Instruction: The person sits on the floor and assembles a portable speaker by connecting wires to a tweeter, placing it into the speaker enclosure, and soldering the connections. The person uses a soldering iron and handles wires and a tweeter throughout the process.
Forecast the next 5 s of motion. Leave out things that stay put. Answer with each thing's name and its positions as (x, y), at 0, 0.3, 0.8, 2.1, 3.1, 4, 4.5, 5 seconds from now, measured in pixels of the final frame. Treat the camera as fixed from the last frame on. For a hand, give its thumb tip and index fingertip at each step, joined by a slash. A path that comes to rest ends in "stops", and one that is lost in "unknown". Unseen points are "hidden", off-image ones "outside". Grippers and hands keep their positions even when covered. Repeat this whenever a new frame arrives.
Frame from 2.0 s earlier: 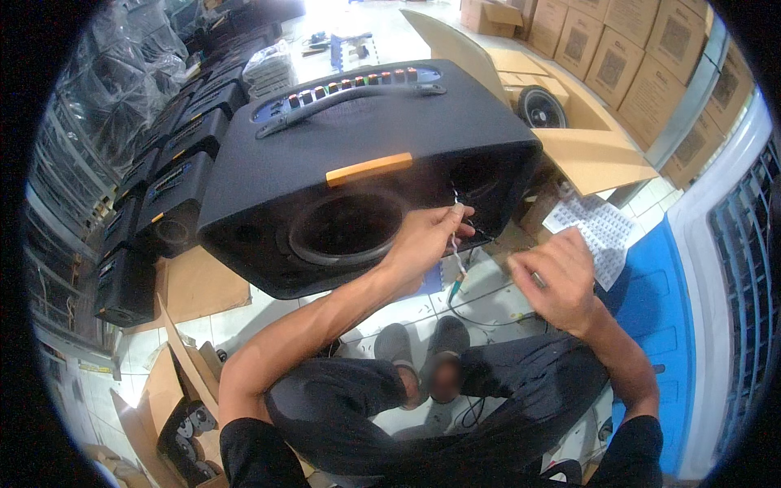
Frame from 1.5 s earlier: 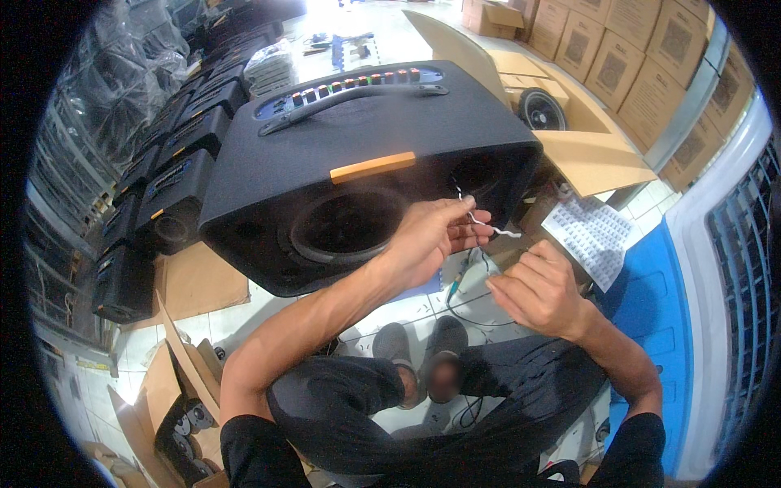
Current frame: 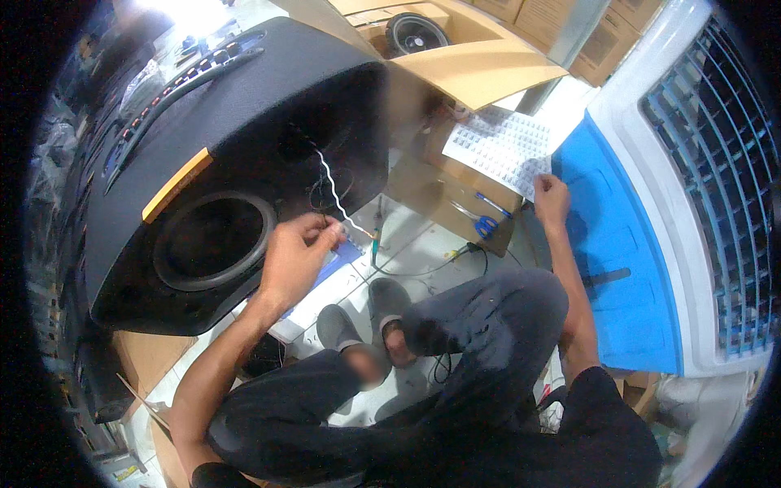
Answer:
small label sticker: hidden hidden hidden hidden hidden (498, 175) (503, 192) (454, 219)
left hand: (338, 230)/(336, 234) (400, 316)/(389, 314) (468, 168)/(473, 176) (477, 161)/(483, 166) (476, 163)/(482, 170) (470, 173)/(475, 176) (497, 247)/(497, 228) (352, 353)/(344, 339)
right hand: (532, 173)/(535, 177) (487, 181)/(489, 170) (478, 181)/(482, 167) (487, 164)/(490, 161) (485, 168)/(489, 165) (502, 165)/(501, 167) (517, 189)/(506, 187) (477, 203)/(465, 212)

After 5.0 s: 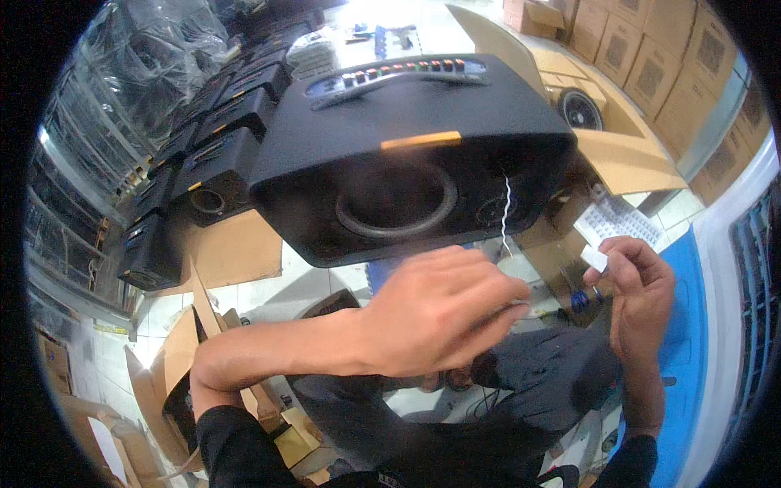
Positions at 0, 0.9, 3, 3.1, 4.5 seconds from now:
small label sticker: (594, 257) (386, 228) (385, 247) (389, 250) (408, 241)
left hand: (508, 314)/(516, 297) (407, 262)/(402, 237) (384, 254)/(391, 249) (384, 256)/(390, 251) (405, 245)/(390, 248)
right hand: (611, 252)/(602, 256) (432, 212)/(421, 224) (403, 258)/(405, 258) (405, 261)/(408, 260) (422, 247)/(423, 243)

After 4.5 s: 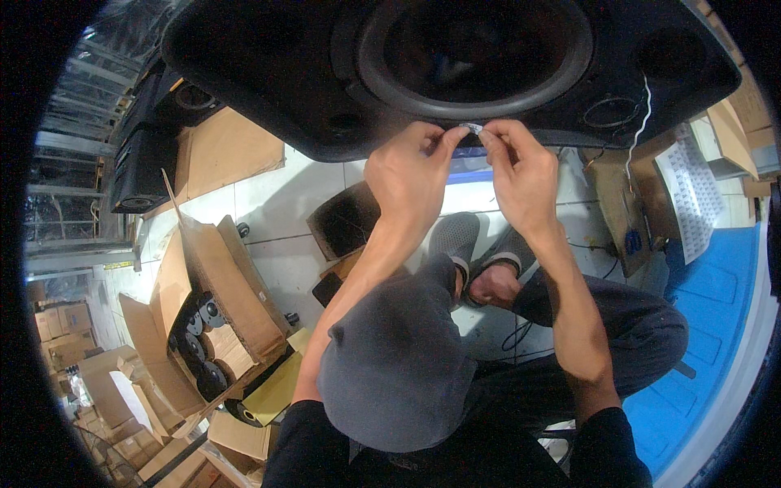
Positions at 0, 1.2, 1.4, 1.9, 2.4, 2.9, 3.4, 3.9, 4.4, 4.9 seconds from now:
round silver and black tweeter: hidden hidden hidden hidden hidden hidden hidden hidden (202, 317) (138, 302)
left hand: (460, 131)/(434, 133) (455, 133)/(429, 139) (452, 134)/(429, 146) (439, 148)/(423, 153) (447, 191)/(438, 194) (430, 226)/(426, 230) (199, 306)/(192, 309) (223, 309)/(212, 288) (217, 326)/(195, 317) (215, 369)/(83, 249)
right hand: (484, 138)/(486, 133) (485, 133)/(500, 135) (484, 133)/(500, 138) (478, 152)/(488, 145) (660, 137)/(649, 111) (580, 224)/(571, 201) (582, 247)/(577, 231) (562, 288)/(564, 269) (550, 288)/(555, 270) (549, 296)/(554, 269)

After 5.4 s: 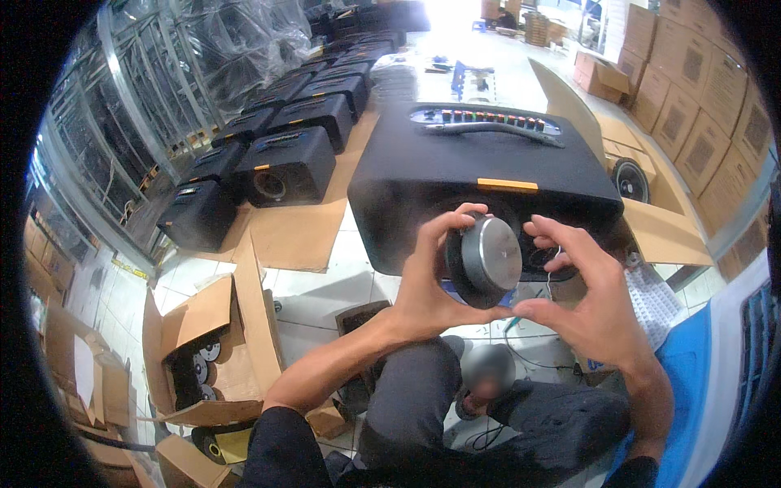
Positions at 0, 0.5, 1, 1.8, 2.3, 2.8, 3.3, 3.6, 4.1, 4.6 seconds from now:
white speaker wire: (550, 274) (550, 274) (550, 274) (550, 274) (550, 274) (550, 274) (552, 263) (560, 257) (573, 186) (569, 173)
round silver and black tweeter: (484, 259) (491, 260) (483, 250) (552, 249) (588, 163) stops
left hand: (505, 317)/(473, 216) (515, 318)/(481, 222) (463, 285)/(489, 231) (508, 276)/(544, 241) (506, 287)/(543, 259) (514, 298)/(543, 291) (511, 287)/(515, 301) (539, 284)/(545, 272) (574, 199)/(569, 180) (571, 183)/(561, 175)
right hand: (512, 312)/(536, 226) (494, 300)/(512, 220) (545, 227)/(537, 222) (553, 246)/(567, 214) (578, 160)/(610, 150) (577, 162)/(607, 151) (549, 301)/(552, 298) (568, 300)/(570, 292) (587, 181)/(584, 175) (582, 167)/(580, 161)

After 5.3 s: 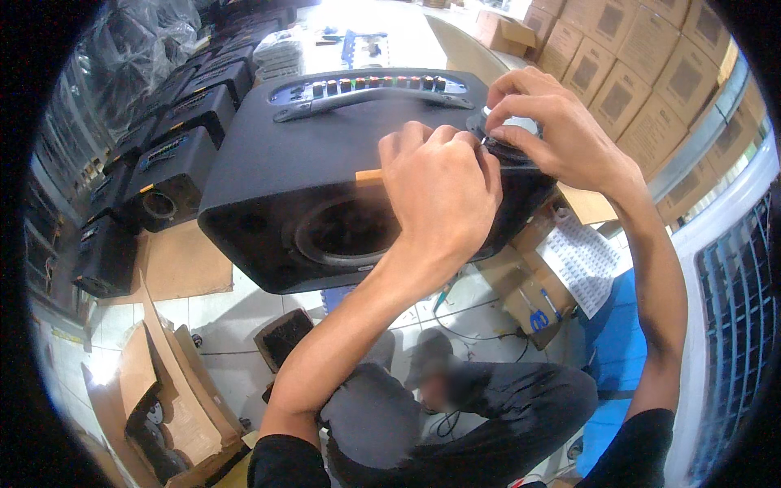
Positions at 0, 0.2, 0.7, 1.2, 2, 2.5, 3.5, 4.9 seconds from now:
white speaker wire: (484, 140) (490, 146) (486, 144) (484, 142) (490, 174) (494, 172) (511, 182) (502, 189)
left hand: (486, 156)/(473, 149) (490, 157)/(476, 151) (488, 156)/(477, 147) (485, 152)/(475, 142) (469, 135)/(464, 124) (474, 149)/(500, 115) (508, 167)/(510, 107) (512, 163)/(510, 101)
right hand: (503, 133)/(501, 126) (511, 130)/(511, 131) (512, 140)/(503, 129) (503, 137)/(497, 130) (508, 151)/(503, 139) (524, 158)/(517, 148) (533, 163)/(530, 156) (543, 182)/(536, 165)

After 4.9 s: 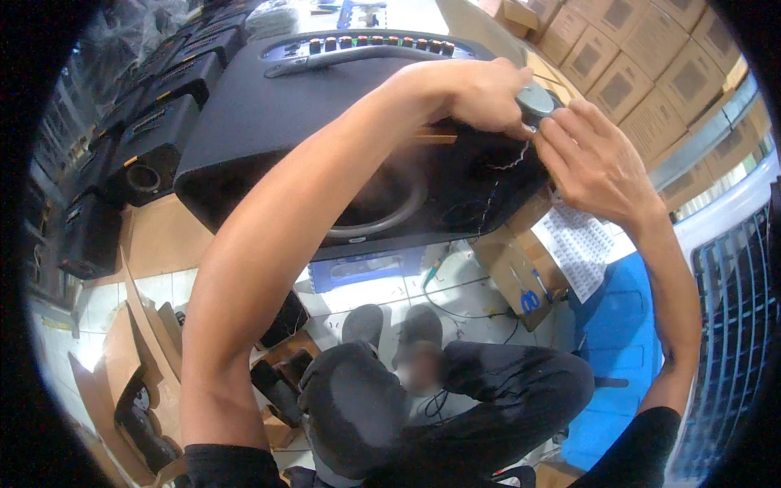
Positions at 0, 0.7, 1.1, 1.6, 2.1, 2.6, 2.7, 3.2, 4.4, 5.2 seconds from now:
left hand: (521, 136)/(521, 73) (530, 139)/(516, 82) (529, 142)/(518, 88) (530, 141)/(518, 86) (528, 140)/(518, 85) (530, 140)/(518, 86) (529, 141)/(518, 90) (531, 142)/(518, 85) (527, 145)/(520, 103) (526, 138)/(519, 91)
right hand: (554, 157)/(549, 139) (562, 155)/(553, 134) (560, 132)/(546, 123) (546, 125)/(552, 140) (548, 117)/(553, 133) (564, 138)/(546, 122) (566, 143)/(544, 127) (549, 138)/(549, 129) (569, 146)/(552, 128) (549, 137)/(545, 125)

